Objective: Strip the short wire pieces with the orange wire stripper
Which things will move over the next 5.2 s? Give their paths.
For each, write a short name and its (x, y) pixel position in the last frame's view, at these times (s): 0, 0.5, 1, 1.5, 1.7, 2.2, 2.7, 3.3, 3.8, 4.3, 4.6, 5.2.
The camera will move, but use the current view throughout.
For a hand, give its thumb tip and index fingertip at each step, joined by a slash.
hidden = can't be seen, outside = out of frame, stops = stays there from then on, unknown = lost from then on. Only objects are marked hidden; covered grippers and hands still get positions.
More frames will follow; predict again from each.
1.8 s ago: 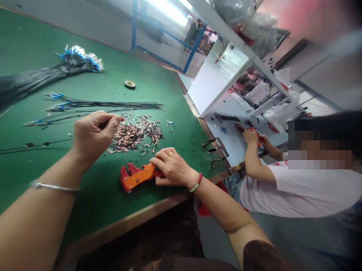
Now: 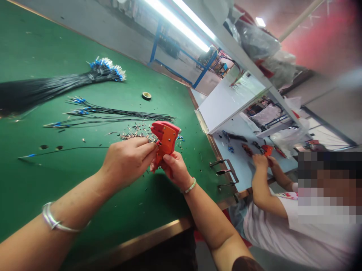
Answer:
orange and red wire stripper: (166, 145) (165, 146) (180, 143) (172, 150) (172, 150) (171, 152) (174, 149) (178, 146) (175, 150) (173, 151) (171, 150) (170, 147)
black wire with blue terminal: (85, 148) (85, 148) (75, 149) (85, 150) (87, 151) (86, 155) (89, 152) (86, 153) (91, 139) (90, 138) stops
left hand: (154, 149)/(153, 152) (154, 148)/(153, 151) (144, 138)/(148, 135) (146, 141)/(149, 142) (148, 142)/(150, 144) (147, 142)/(148, 145) (140, 132)/(144, 132) (146, 137)/(148, 138) (147, 142)/(149, 143) (146, 143)/(148, 144) (145, 142)/(146, 143) (143, 142)/(145, 142)
right hand: (163, 156)/(156, 155) (161, 155)/(157, 156) (177, 149)/(167, 144) (172, 159)/(157, 160) (172, 160)/(154, 161) (170, 160)/(155, 165) (169, 155)/(158, 156) (180, 150)/(161, 150) (179, 159)/(159, 157) (175, 157)/(158, 160) (171, 157)/(157, 159) (165, 157)/(159, 158)

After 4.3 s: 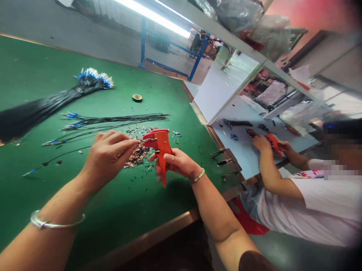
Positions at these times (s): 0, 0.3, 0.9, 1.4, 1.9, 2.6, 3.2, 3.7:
orange and red wire stripper: (163, 149) (162, 148) (160, 146) (152, 171) (150, 188) stops
black wire with blue terminal: (77, 150) (76, 150) (75, 150) (66, 151) (97, 148) (106, 151) (105, 150) (106, 148)
left hand: (136, 146)/(139, 146) (135, 145)/(137, 145) (133, 146)/(136, 144) (129, 140)/(130, 139) (143, 153)/(147, 151) (149, 157)/(152, 157) (152, 157)/(161, 149) (153, 156)/(159, 156)
right hand: (165, 155)/(152, 160) (161, 156)/(152, 160) (155, 157)/(152, 158) (156, 184)/(151, 169) (162, 148)/(161, 147) (153, 155)/(155, 162) (157, 153)/(154, 160) (159, 151)/(159, 159)

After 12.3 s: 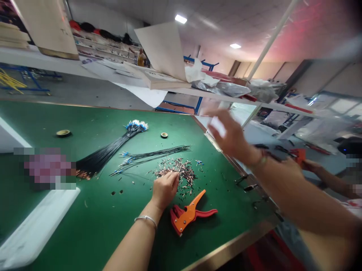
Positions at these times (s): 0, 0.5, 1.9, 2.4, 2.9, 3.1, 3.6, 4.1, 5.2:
orange and red wire stripper: (189, 215) (187, 216) (198, 174) (200, 174) (196, 177) (197, 177) (198, 176) (196, 177) (199, 179)
black wire with blue terminal: (144, 178) (144, 183) (151, 176) (159, 179) (158, 183) (158, 183) (158, 184) (158, 184) (154, 177)
left hand: (178, 177)/(180, 176) (179, 177)/(181, 175) (175, 175)/(177, 172) (182, 179)/(185, 175) (190, 182)/(191, 180) (191, 183)/(192, 181) (194, 185)/(195, 185) (194, 185)/(193, 186) (177, 174)/(178, 172)
right hand: (206, 129)/(198, 115) (194, 225)/(186, 204) (204, 195)/(193, 185) (198, 190)/(190, 181) (193, 194)/(189, 188) (192, 194)/(190, 188) (192, 191)/(191, 189) (191, 191)/(193, 191) (203, 191)/(188, 189)

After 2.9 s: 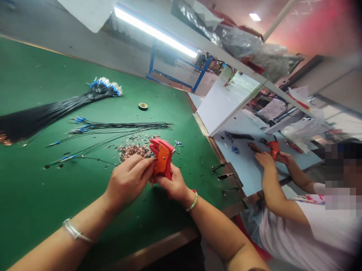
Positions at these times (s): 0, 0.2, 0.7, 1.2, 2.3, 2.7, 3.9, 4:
black wire with blue terminal: (102, 160) (101, 161) (100, 162) (101, 162) (97, 152) stops
left hand: (153, 164)/(154, 161) (154, 166)/(156, 163) (155, 168)/(158, 168) (156, 168)/(156, 169) (137, 152)/(140, 150) (142, 153)/(144, 153) (141, 154)/(143, 153) (137, 151)/(139, 147)
right hand: (153, 179)/(153, 170) (153, 178)/(154, 171) (154, 175)/(156, 171) (151, 175)/(157, 174) (165, 177)/(150, 171) (165, 176)/(150, 173) (164, 171)/(152, 174) (165, 170)/(153, 173)

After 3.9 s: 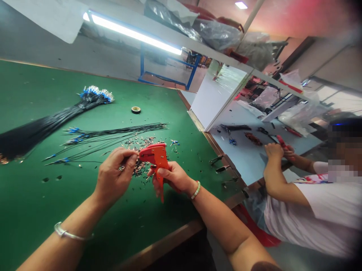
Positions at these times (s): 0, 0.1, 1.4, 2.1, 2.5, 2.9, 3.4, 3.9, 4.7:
right hand: (159, 171)/(149, 175) (160, 169)/(150, 174) (158, 174)/(153, 168) (161, 178)/(150, 176) (160, 172)/(151, 178) (158, 171)/(152, 180) (158, 168)/(154, 175) (153, 176)/(156, 178) (161, 174)/(150, 176)

